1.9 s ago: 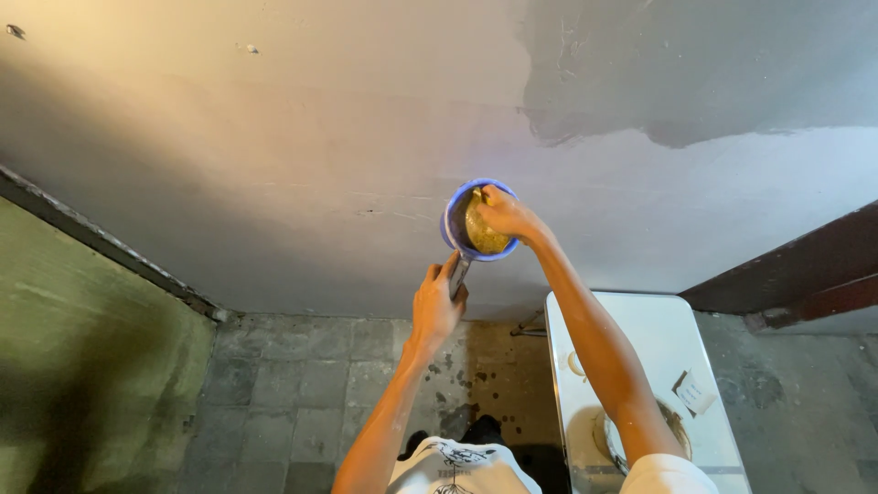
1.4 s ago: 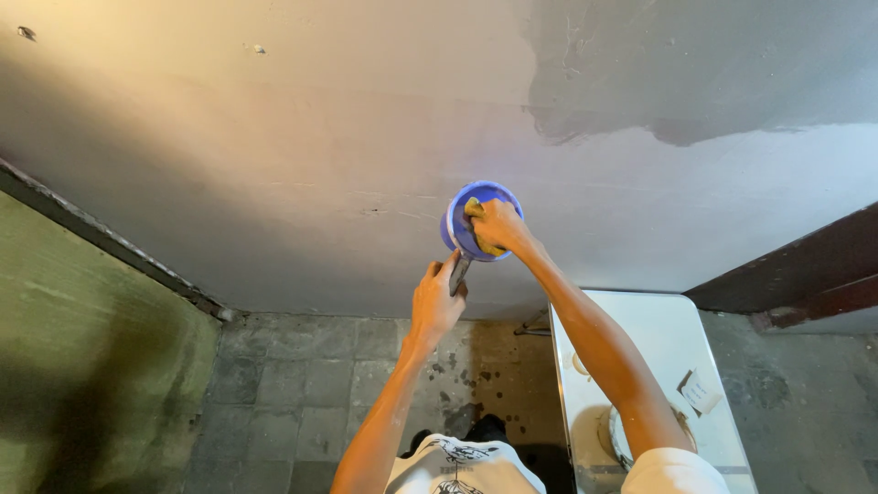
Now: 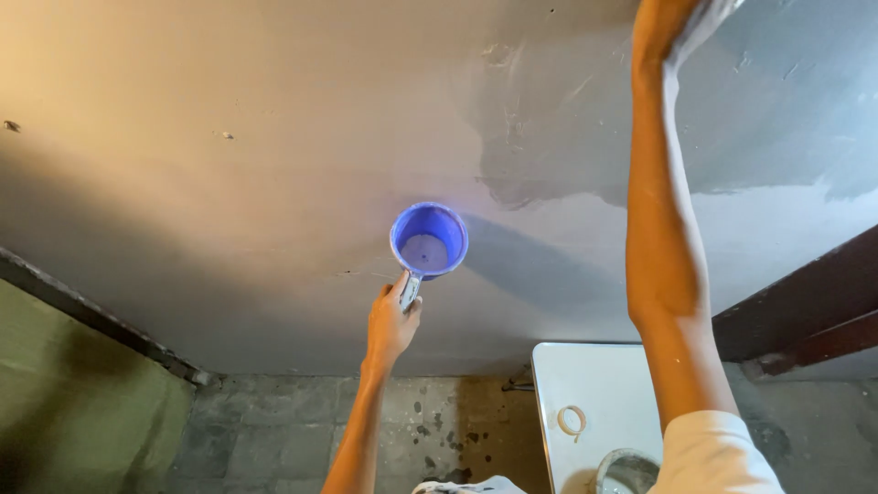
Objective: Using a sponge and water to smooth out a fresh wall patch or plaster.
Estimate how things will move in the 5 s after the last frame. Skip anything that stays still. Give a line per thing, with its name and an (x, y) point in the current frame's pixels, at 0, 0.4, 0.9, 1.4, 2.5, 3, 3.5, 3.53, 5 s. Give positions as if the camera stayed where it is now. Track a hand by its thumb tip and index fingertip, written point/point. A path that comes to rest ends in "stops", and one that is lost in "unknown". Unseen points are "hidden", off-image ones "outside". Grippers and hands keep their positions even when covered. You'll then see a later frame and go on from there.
blue plastic water dipper: (428, 242) (429, 248) (433, 240) (431, 237) (406, 237) (382, 227) (377, 233) (376, 234) (373, 245)
yellow sponge: hidden (556, 54) (634, 1) (584, 72) outside (475, 125) (440, 90) (438, 108) (599, 65)
left hand: (418, 300)/(408, 270) (417, 304)/(407, 275) (419, 302)/(411, 268) (418, 298)/(409, 265) (401, 288)/(388, 261) (380, 282)/(366, 254) (371, 288)/(358, 260) (371, 288)/(358, 261) (354, 302)/(347, 274)
right hand: (624, 11)/outside (526, 68)/(557, 21) (528, 22)/outside (551, 94)/(569, 51) outside (464, 145)/(455, 109) (425, 117)/(423, 73) (425, 133)/(418, 92) (525, 71)/(558, 39)

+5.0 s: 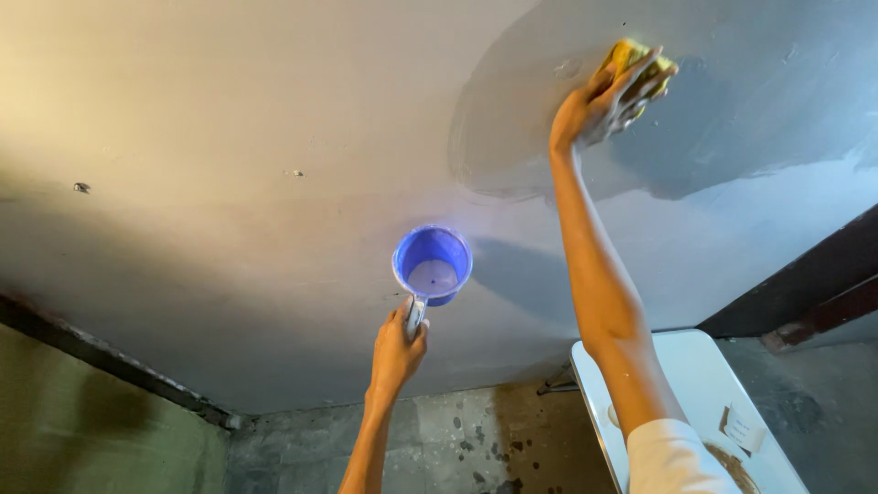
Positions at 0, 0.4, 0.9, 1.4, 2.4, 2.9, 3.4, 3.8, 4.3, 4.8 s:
blue plastic water dipper: (432, 265) (437, 265) (442, 263) (429, 263) (418, 269) (411, 270) (416, 276) (414, 272) (414, 274) (400, 281)
yellow sponge: (637, 73) (510, 11) (491, 55) (474, 92) (583, 17) (488, 159) (462, 150) (594, 157) (479, 181) (571, 198)
left hand: (423, 323)/(410, 296) (424, 322)/(415, 293) (431, 322)/(419, 294) (421, 324)/(410, 295) (412, 328)/(399, 301) (411, 328)/(394, 303) (418, 331)/(399, 308) (418, 329)/(400, 306) (417, 331)/(399, 308) (404, 336)/(386, 314)
right hand: (563, 86)/(595, 53) (480, 40)/outside outside (457, 125)/(464, 75) (541, 20)/outside (480, 170)/(466, 158) (456, 162)/(444, 144) (570, 170)/(579, 145) (477, 194)/(464, 177) (553, 196)/(579, 184)

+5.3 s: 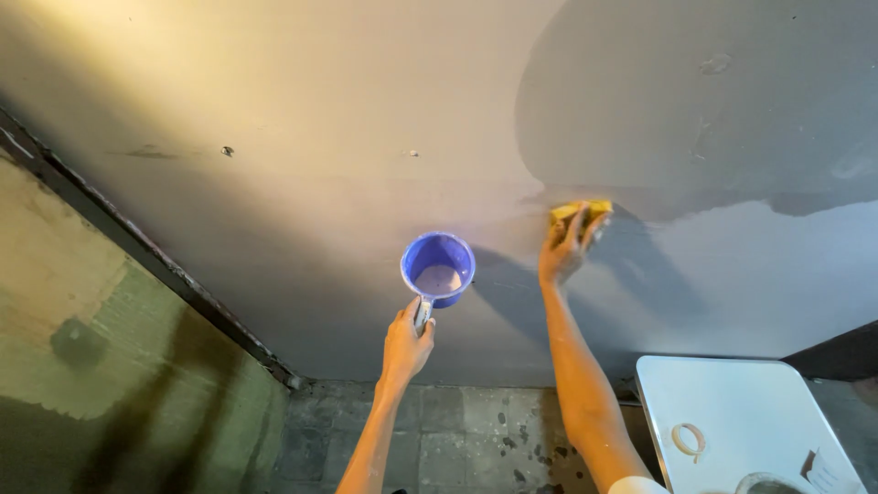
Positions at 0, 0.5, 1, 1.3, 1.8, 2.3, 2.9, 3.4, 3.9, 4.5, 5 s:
blue plastic water dipper: (438, 269) (430, 267) (417, 251) (412, 244) (410, 250) (405, 251) (405, 259) (404, 263) (408, 270) (406, 276) (420, 299)
yellow sponge: (580, 215) (516, 201) (499, 151) (573, 114) (466, 28) outside (547, 64) (431, 59) (604, 100) (415, 139) (439, 276)
left hand: (430, 319)/(419, 296) (420, 320)/(411, 294) (408, 305)/(399, 278) (398, 299)/(390, 273) (394, 308)/(387, 281) (389, 307)/(381, 280) (389, 319)/(381, 291) (390, 320)/(382, 292) (391, 328)/(384, 300) (392, 336)/(383, 309) (409, 364)/(398, 333)
right hand: (557, 219)/(580, 203) (497, 205)/(521, 185) (485, 165)/(504, 140) (540, 110)/(572, 85) (460, 48)/(444, 20) outside (508, 98)/(509, 71) (409, 80)/(411, 48) (578, 91)/(609, 70) (410, 152)/(393, 133) (440, 265)/(432, 247)

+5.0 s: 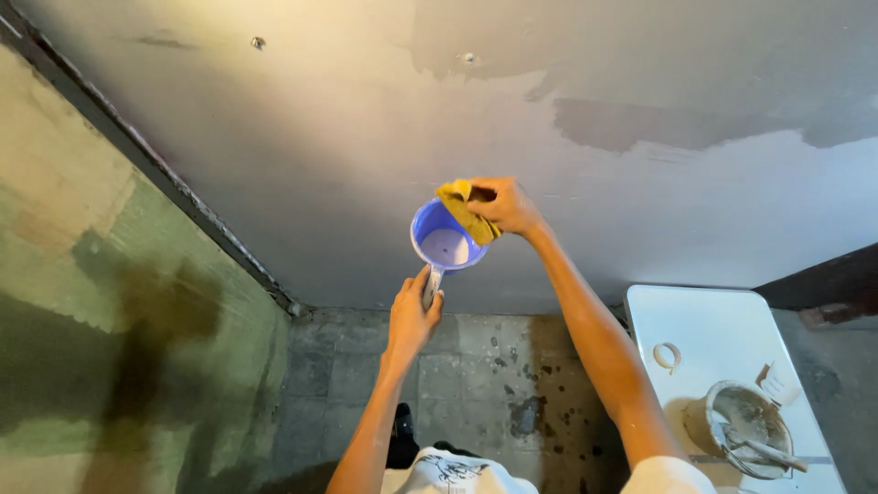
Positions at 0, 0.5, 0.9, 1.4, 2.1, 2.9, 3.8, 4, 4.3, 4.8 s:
blue plastic water dipper: (449, 233) (527, 279) (532, 297) (531, 302) (507, 291) (460, 218) (460, 176) (459, 171) (445, 170) (419, 165)
yellow sponge: (468, 211) (513, 290) (514, 309) (526, 295) (526, 279) (453, 240) (622, 2) (544, 60) (514, 116) outside
left hand: (439, 293)/(428, 266) (501, 352)/(495, 312) (509, 369)/(505, 333) (508, 372)/(500, 333) (493, 354)/(484, 319) (439, 281)/(435, 245) (436, 232)/(432, 200) (437, 226)/(431, 196) (428, 223)/(420, 196) (408, 224)/(397, 198)
right hand: (470, 200)/(461, 182) (502, 280)/(506, 273) (502, 296)/(508, 299) (523, 268)/(513, 277) (542, 255)/(505, 261) (437, 220)/(445, 225) (587, 23)/outside (526, 79)/(529, 47) (508, 121)/(497, 102) outside

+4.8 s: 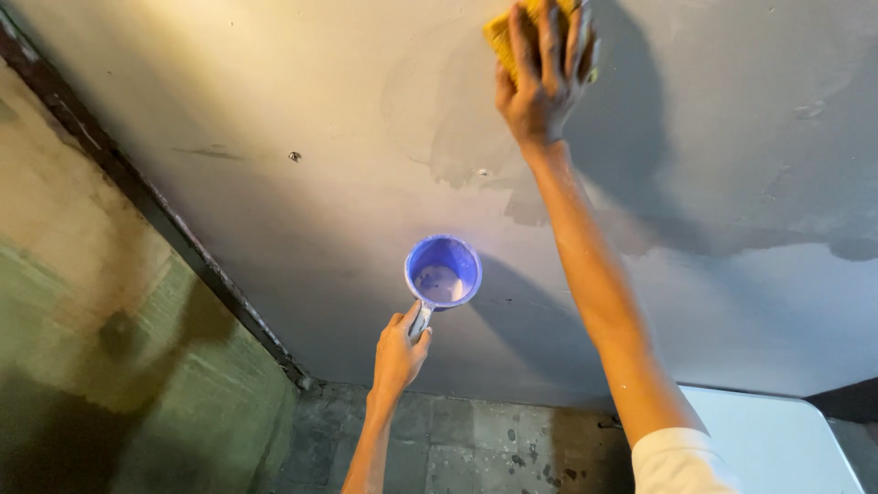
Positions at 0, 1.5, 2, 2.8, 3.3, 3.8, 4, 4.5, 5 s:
blue plastic water dipper: (443, 272) (484, 282) (498, 283) (488, 272) (510, 280) (506, 277) (506, 275) (526, 279) (527, 276)
yellow sponge: (535, 37) (674, 30) (649, 159) (589, 151) (854, 135) (674, 45) (791, 55) (877, 102) (687, 103)
left hand: (427, 333)/(418, 303) (464, 337)/(458, 306) (474, 337)/(467, 306) (470, 329)/(462, 298) (486, 336)/(479, 304) (487, 336)/(478, 306) (486, 334)/(477, 305) (503, 335)/(496, 304) (503, 334)/(496, 303)
right hand: (508, 63)/(523, 16) (626, 26)/outside (622, 172)/(632, 146) (562, 165)/(558, 142) (812, 132)/(859, 110) (670, 46)/(680, 21) (768, 70)/(787, 32) (830, 87)/outside (667, 128)/(661, 101)

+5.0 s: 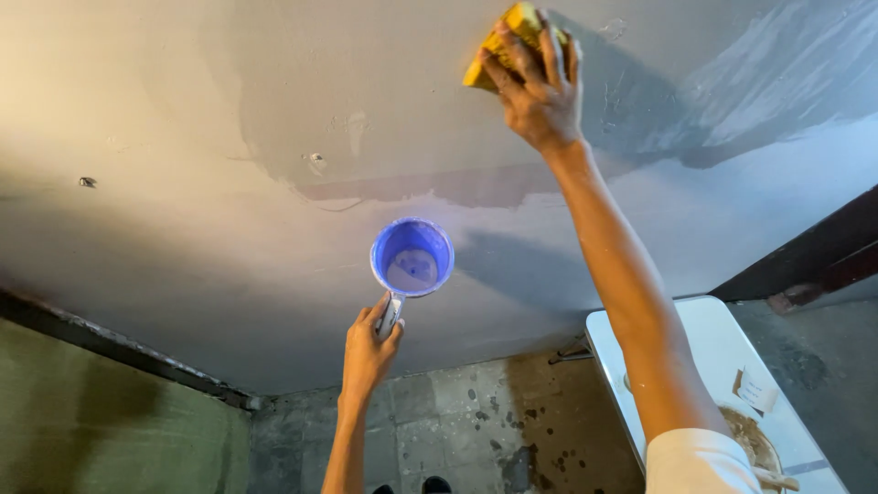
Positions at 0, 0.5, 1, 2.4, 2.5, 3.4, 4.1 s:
blue plastic water dipper: (412, 258) (406, 261) (345, 263) (234, 297) (233, 302) (279, 332) (276, 341)
yellow sponge: (513, 49) (684, 77) outside (315, 177) (318, 186) hidden (306, 319)
left hand: (398, 323)/(387, 293) (393, 326)/(381, 295) (348, 330)/(331, 299) (230, 371)/(216, 337) (230, 376)/(215, 342) (271, 414)/(253, 375) (264, 421)/(251, 385)
right hand: (503, 79)/(486, 52) (600, 26)/outside (462, 12)/outside (316, 190)/(295, 171) (318, 198)/(302, 179) (306, 326)/(316, 319) (303, 308)/(298, 304)

